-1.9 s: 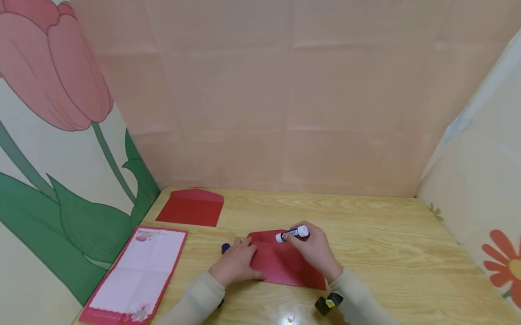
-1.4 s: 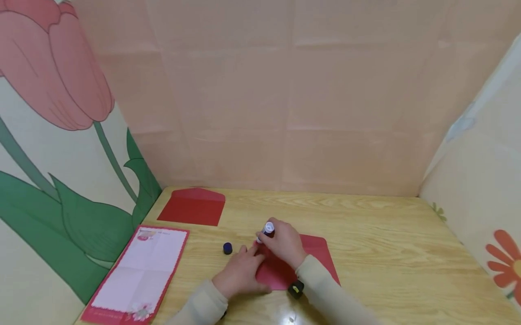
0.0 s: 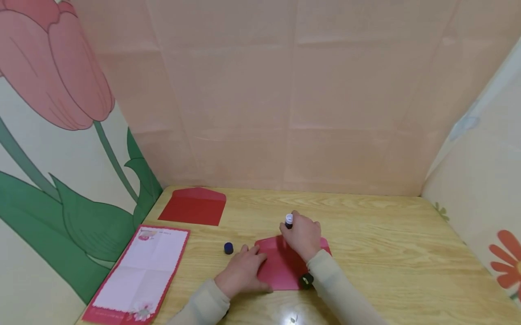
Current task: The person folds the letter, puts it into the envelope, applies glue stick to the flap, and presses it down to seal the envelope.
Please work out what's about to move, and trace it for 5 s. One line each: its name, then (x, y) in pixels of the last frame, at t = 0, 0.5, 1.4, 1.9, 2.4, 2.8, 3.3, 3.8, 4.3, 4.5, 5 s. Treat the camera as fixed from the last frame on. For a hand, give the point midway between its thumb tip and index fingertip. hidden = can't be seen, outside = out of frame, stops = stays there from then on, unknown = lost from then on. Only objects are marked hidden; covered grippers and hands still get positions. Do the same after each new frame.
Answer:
red envelope: (296, 263) (296, 263) (296, 263) (296, 263) (296, 263) (296, 262) (296, 263) (296, 262) (296, 262) (294, 256) (292, 251)
glue stick: (288, 225) (295, 225) (294, 226) (302, 227) (313, 226) (323, 228) (316, 231) (317, 228) (328, 228) (314, 226) (270, 237)
left hand: (280, 275) (280, 275) (281, 276) (280, 276) (280, 276) (280, 275) (280, 275) (280, 275) (279, 272) (277, 266) (275, 286)
right hand: (294, 226) (300, 225) (301, 225) (309, 228) (319, 229) (330, 231) (322, 231) (325, 229) (334, 230) (318, 229) (274, 240)

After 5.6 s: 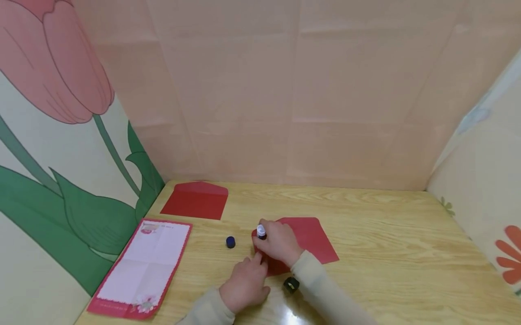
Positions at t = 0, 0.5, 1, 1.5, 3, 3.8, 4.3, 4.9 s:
glue stick: (261, 235) (260, 235) (276, 233) (295, 234) (303, 234) (322, 225) (328, 226) (282, 236)
right hand: (267, 238) (265, 237) (280, 236) (299, 236) (312, 236) (329, 227) (337, 230) (286, 238)

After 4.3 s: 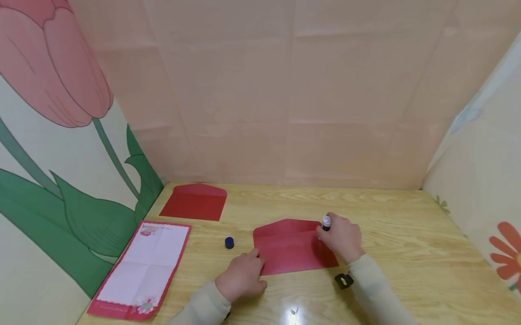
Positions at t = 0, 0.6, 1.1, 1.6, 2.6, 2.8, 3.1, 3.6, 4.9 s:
glue stick: (326, 226) (280, 236) (267, 235) (298, 235) (325, 228) (301, 234) (308, 233) (332, 224) (322, 227)
left hand: (275, 275) (274, 277) (274, 278) (275, 275) (277, 272) (277, 273) (277, 273) (277, 272) (241, 246)
right hand: (334, 229) (284, 238) (272, 238) (305, 236) (327, 230) (308, 236) (314, 235) (339, 226) (333, 224)

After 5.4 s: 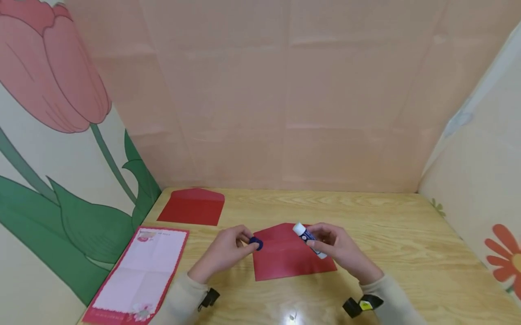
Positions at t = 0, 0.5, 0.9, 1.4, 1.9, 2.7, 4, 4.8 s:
glue stick: (309, 240) (294, 250) (293, 255) (294, 257) (292, 263) (320, 245) (357, 234) (357, 234)
blue glue stick cap: (256, 243) (271, 238) (275, 244) (277, 246) (278, 250) (320, 230) (360, 225) (360, 225)
left hand: (265, 245) (278, 238) (283, 242) (285, 246) (288, 250) (279, 252) (273, 249) (276, 262)
right hand: (316, 238) (300, 248) (299, 252) (297, 254) (295, 262) (326, 243) (338, 255) (299, 259)

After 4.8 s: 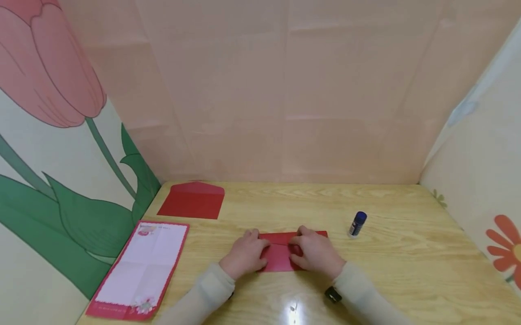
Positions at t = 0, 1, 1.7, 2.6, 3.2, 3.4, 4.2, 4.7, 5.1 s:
left hand: (277, 254) (283, 256) (274, 253) (276, 256) (266, 252) (271, 257) (280, 279) (278, 280) (278, 274)
right hand: (299, 251) (305, 250) (329, 239) (308, 244) (324, 244) (317, 246) (310, 260) (309, 261) (304, 267)

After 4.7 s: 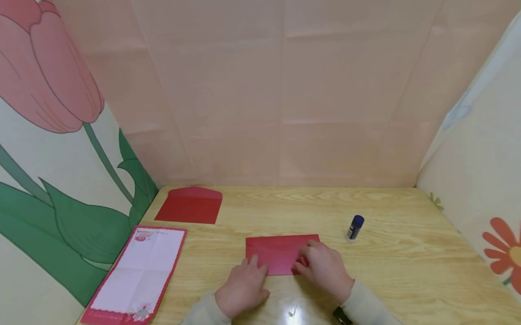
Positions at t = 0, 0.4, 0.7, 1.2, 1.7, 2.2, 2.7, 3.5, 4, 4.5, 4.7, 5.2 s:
red envelope: (284, 255) (286, 252) (285, 245) (285, 224) (283, 211) stops
pink-bordered letter paper: (139, 274) (139, 274) (139, 274) (139, 274) (139, 274) (139, 274) (139, 274) (143, 274) (148, 273) (158, 274) (167, 270) (199, 258)
left hand: (276, 285) (276, 279) (275, 278) (274, 279) (274, 281) (273, 281) (246, 262) (146, 254) (144, 261) (146, 254) (155, 248) (189, 235)
right hand: (307, 265) (302, 272) (302, 263) (301, 242) (300, 226) (300, 222) (300, 224) (305, 227) (307, 227) (308, 231) (309, 232) (305, 243)

